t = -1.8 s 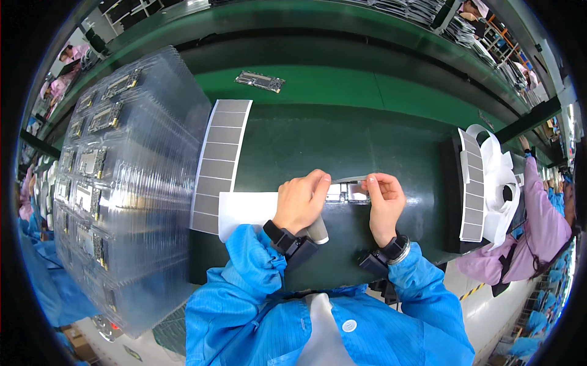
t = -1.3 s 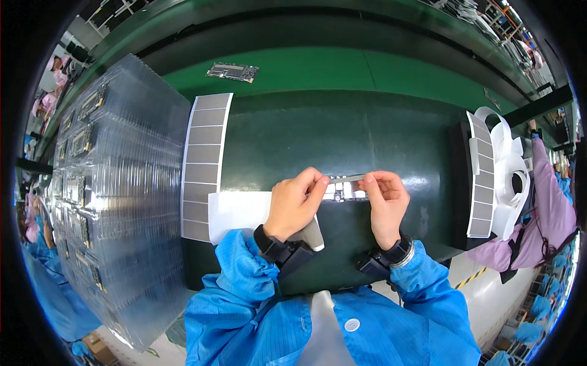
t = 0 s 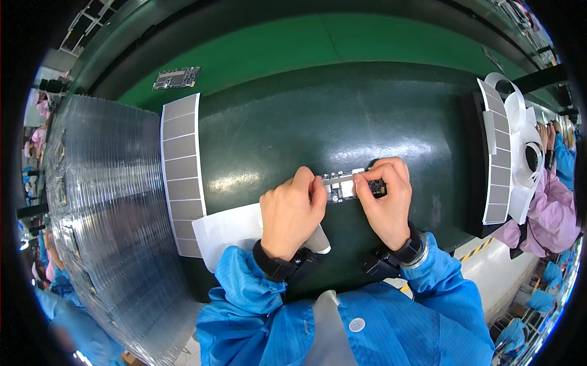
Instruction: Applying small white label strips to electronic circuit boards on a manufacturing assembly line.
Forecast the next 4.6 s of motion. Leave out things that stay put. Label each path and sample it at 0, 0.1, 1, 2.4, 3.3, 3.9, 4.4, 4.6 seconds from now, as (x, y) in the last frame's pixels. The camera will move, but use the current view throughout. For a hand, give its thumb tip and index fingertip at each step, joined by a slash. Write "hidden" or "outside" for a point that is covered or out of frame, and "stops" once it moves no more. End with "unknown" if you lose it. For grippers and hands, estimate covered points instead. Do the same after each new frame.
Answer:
right hand: (359, 178)/(368, 179) (360, 178)/(369, 179) (369, 173)/(370, 165) (366, 180)/(369, 174) (364, 174)/(369, 170) (363, 174)/(368, 170) (367, 171)/(373, 168) (371, 173)/(370, 165)

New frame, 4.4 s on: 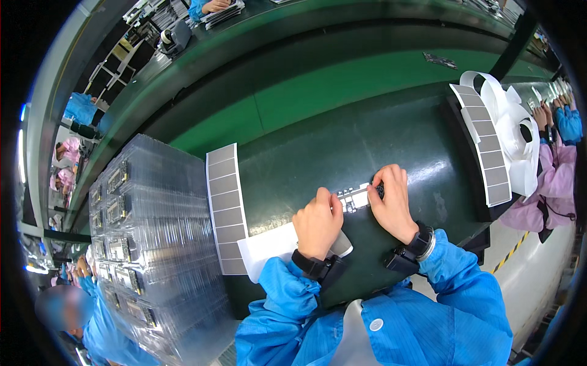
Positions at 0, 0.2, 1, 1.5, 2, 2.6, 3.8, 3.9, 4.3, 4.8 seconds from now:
circuit board with metal shields: (356, 198) (355, 200) (354, 202) (354, 201) (353, 202) (355, 201) (350, 190) stops
left hand: (334, 195)/(327, 203) (334, 194)/(327, 203) (335, 193)/(327, 202) (335, 194)/(327, 203) (335, 193)/(327, 202) (335, 194)/(327, 203) (335, 199)/(328, 209) (335, 200)/(328, 209) (335, 200)/(328, 209) (315, 204)/(312, 197)
right hand: (373, 188)/(376, 183) (377, 188)/(373, 181) (372, 191)/(372, 187) (370, 187)/(371, 184) (369, 187)/(373, 182) (375, 194)/(371, 184) (372, 192)/(375, 184) (373, 192)/(375, 184) (367, 217)/(354, 197) (351, 229)/(340, 202)

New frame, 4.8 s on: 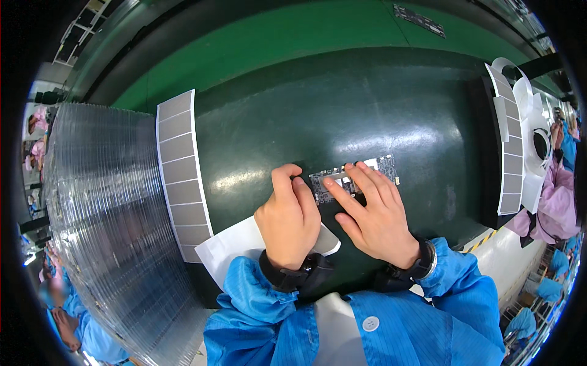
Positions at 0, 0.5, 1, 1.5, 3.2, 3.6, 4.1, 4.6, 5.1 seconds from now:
circuit board with metal shields: (354, 179) (353, 184) (339, 119) (257, 44) stops
circuit board with metal shields: (419, 20) (419, 20) (419, 20) (395, 17) (341, 183) (351, 195) (351, 195) (349, 195) (355, 211)
thin grey adhesive strip: (339, 177) (333, 177) (333, 112) hidden hidden hidden hidden hidden hidden
thin grey adhesive strip: hidden hidden hidden hidden hidden hidden (327, 229) (359, 191) (362, 185)
left hand: (299, 180)/(296, 170) (298, 181)/(299, 171) (306, 178)/(304, 166) (313, 175)/(311, 166) (281, 169)/(283, 157) (293, 180)/(297, 161) (303, 180)/(300, 167) (334, 193)/(326, 177) (329, 200)/(329, 187)
right hand: (342, 214)/(333, 180) (343, 209)/(341, 170) (342, 132)/(342, 89) (372, 16)/outside (366, 187)/(345, 156) (324, 220)/(315, 205) (336, 223)/(337, 222) (381, 181)/(380, 175) (392, 181)/(393, 174)

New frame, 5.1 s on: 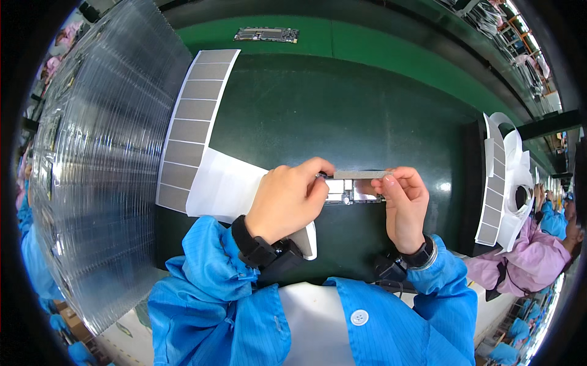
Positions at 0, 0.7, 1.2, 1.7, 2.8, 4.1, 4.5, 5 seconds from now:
thin grey adhesive strip: (359, 175) (351, 185) (350, 185) (349, 186) (348, 185) (349, 186) (351, 188) (351, 193)
left hand: (325, 182)/(327, 171) (331, 185)/(320, 189) (330, 185)/(318, 191) (329, 185)/(319, 191) (327, 184)/(316, 189) (325, 185)/(316, 190) (327, 188)/(317, 193) (324, 192)/(318, 197)
right hand: (386, 178)/(389, 172) (368, 187)/(378, 185) unknown

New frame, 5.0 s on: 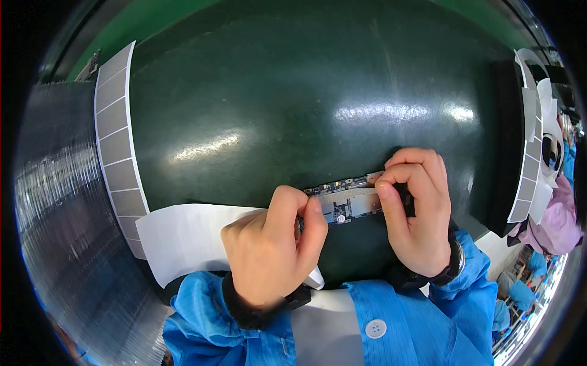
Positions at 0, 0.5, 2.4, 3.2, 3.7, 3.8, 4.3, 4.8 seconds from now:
circuit board with metal shields: (353, 199) (352, 194) hidden (354, 216) (350, 267) (346, 268) (357, 269) (349, 216)
thin grey adhesive strip: (348, 194) (347, 195) hidden (345, 190) (348, 184) (347, 182) (345, 156) (341, 129)

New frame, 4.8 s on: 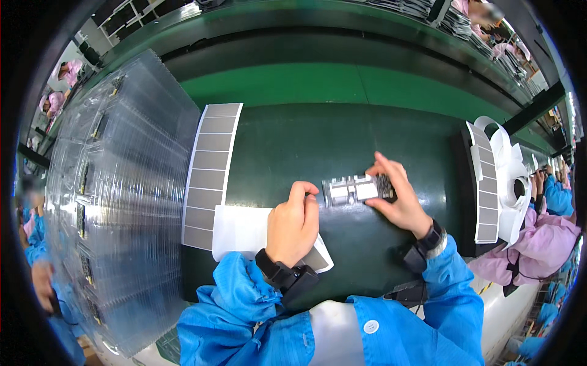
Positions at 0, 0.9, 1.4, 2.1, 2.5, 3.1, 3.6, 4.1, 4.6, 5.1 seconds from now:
circuit board with metal shields: (359, 189) (298, 81) stops
thin grey adhesive strip: hidden hidden (320, 220) (349, 193) (350, 199) (344, 201) (340, 201) (340, 201) (343, 196) (352, 153)
left hand: (308, 197)/(311, 191) (305, 187)/(312, 176) (311, 191)/(315, 174) (326, 194)/(326, 187) (333, 205)/(327, 207) (329, 205)/(323, 206) (325, 207)/(318, 207) (323, 203)/(317, 201) (320, 201)/(315, 198) (315, 197)/(318, 187)
right hand: (370, 203)/(377, 153) (327, 225)/(320, 204) (325, 227)/(321, 217) (377, 192)/(375, 191) (367, 198)/(373, 192) (357, 205)/(359, 192) (358, 203)/(358, 197) (358, 204)/(360, 199) (366, 197)/(368, 190) (365, 200)/(371, 169)

